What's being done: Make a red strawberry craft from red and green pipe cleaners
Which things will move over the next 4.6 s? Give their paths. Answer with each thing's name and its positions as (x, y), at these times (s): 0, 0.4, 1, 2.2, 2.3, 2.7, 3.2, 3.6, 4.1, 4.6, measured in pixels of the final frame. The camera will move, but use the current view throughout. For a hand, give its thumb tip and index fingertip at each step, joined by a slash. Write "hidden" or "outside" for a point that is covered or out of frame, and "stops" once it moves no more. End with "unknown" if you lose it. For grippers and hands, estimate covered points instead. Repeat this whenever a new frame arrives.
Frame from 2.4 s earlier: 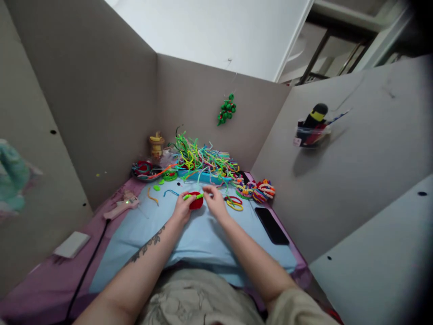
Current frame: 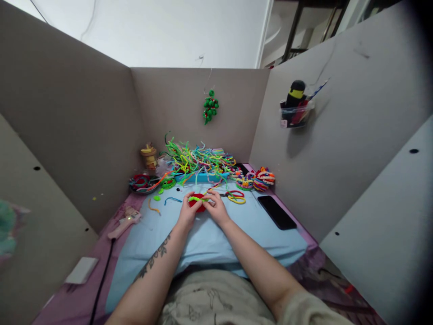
left hand: (201, 201)/(194, 194) (198, 199)/(198, 196) (194, 204)/(197, 201) (199, 206)/(202, 204) (199, 206)/(202, 204) (199, 206)/(202, 204) (192, 203)/(197, 198) (193, 203)/(193, 195) (201, 204)/(201, 200) (200, 203)/(197, 195)
right hand: (204, 203)/(203, 199) (206, 203)/(204, 201) (207, 205)/(203, 199) (206, 207)/(202, 208) (206, 206)/(202, 207) (205, 207)/(201, 208) (207, 205)/(205, 205) (206, 205)/(204, 205) (207, 205)/(205, 203) (214, 199)/(211, 198)

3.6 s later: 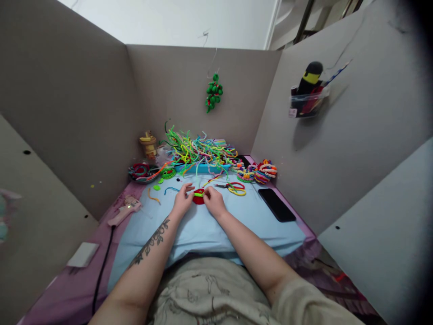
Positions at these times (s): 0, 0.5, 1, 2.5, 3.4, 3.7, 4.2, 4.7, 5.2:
red pipe cleaner strawberry body: (199, 198) (200, 198) (200, 198) (196, 198) (195, 200) (194, 198) (196, 198) (196, 196) (191, 203)
light green pipe cleaner leaf strip: (198, 194) (197, 194) (199, 194) (196, 193) (196, 195) (195, 194) (195, 194) (197, 193) (192, 203)
pink hot glue gun: (127, 209) (127, 209) (127, 209) (127, 209) (127, 209) (127, 209) (127, 208) (132, 195) (168, 201)
left hand: (193, 193)/(192, 185) (200, 195)/(200, 190) (199, 193)/(197, 186) (194, 194)/(196, 192) (193, 195)/(195, 195) (177, 189)/(181, 184) (129, 213)/(122, 212) (136, 201)/(138, 194) (176, 208)/(176, 206)
right hand: (205, 195)/(204, 196) (207, 195)/(204, 193) (214, 190)/(211, 188) (201, 193)/(195, 193) (199, 195)/(196, 195) (200, 196)/(196, 196) (200, 196)/(198, 196) (204, 197)/(201, 197) (199, 200)/(196, 201)

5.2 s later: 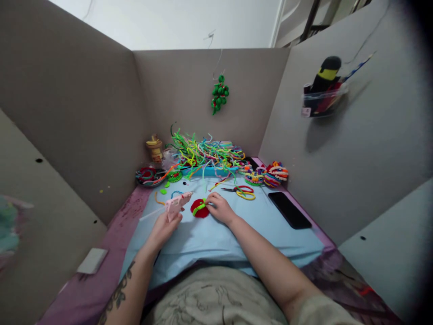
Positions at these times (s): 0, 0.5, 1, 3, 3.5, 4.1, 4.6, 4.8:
pink hot glue gun: (176, 206) (188, 208) (187, 208) (139, 206) (139, 210) stops
left hand: (184, 214)/(184, 211) (191, 215)/(188, 222) (192, 214)/(187, 226) (140, 209)/(135, 207) (198, 217)/(187, 197) (193, 200)/(186, 194) stops
right hand: (207, 205)/(204, 205) (208, 205)/(204, 206) (208, 205)/(205, 206) (203, 205)/(200, 207) (202, 207)/(196, 205) (206, 206)/(202, 200) (208, 205)/(203, 197) (214, 202)/(209, 195)

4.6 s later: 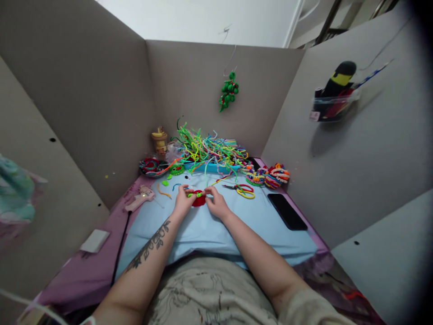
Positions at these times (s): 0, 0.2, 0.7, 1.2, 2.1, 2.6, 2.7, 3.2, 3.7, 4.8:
left hand: (195, 196)/(188, 187) (195, 196)/(188, 187) (195, 196)/(188, 187) (196, 195)/(188, 188) (187, 193)/(187, 188) (191, 195)/(192, 195) (190, 195)/(192, 195) (194, 201)/(190, 185) (191, 196)/(192, 184) (193, 200)/(201, 193)
right hand: (208, 199)/(204, 191) (214, 197)/(210, 190) (209, 201)/(200, 195) (208, 202)/(197, 196) (206, 202)/(196, 195) (206, 202)/(196, 195) (206, 202)/(196, 196) (205, 202)/(196, 195) (206, 201)/(197, 195) (207, 200)/(199, 193)

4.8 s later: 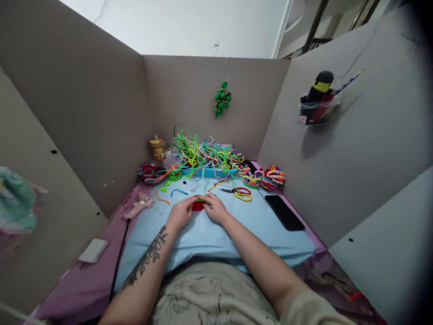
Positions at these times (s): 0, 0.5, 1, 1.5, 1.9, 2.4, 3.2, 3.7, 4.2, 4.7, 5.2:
left hand: (192, 205)/(199, 198) (190, 208)/(201, 200) (189, 208)/(200, 199) (188, 207)/(199, 199) (189, 207)/(199, 198) (184, 204)/(192, 198) (188, 202)/(189, 195) (189, 202)/(193, 201) (190, 203)/(192, 200) (192, 204)/(193, 205) (195, 207)/(197, 204)
right hand: (205, 204)/(197, 197) (212, 202)/(205, 192) (210, 203)/(203, 198) (210, 203)/(202, 197) (207, 205)/(198, 198) (205, 206)/(195, 200) (211, 202)/(204, 198) (206, 205)/(196, 201) (208, 202)/(201, 196) (211, 200)/(206, 193) (195, 174)/(192, 174)

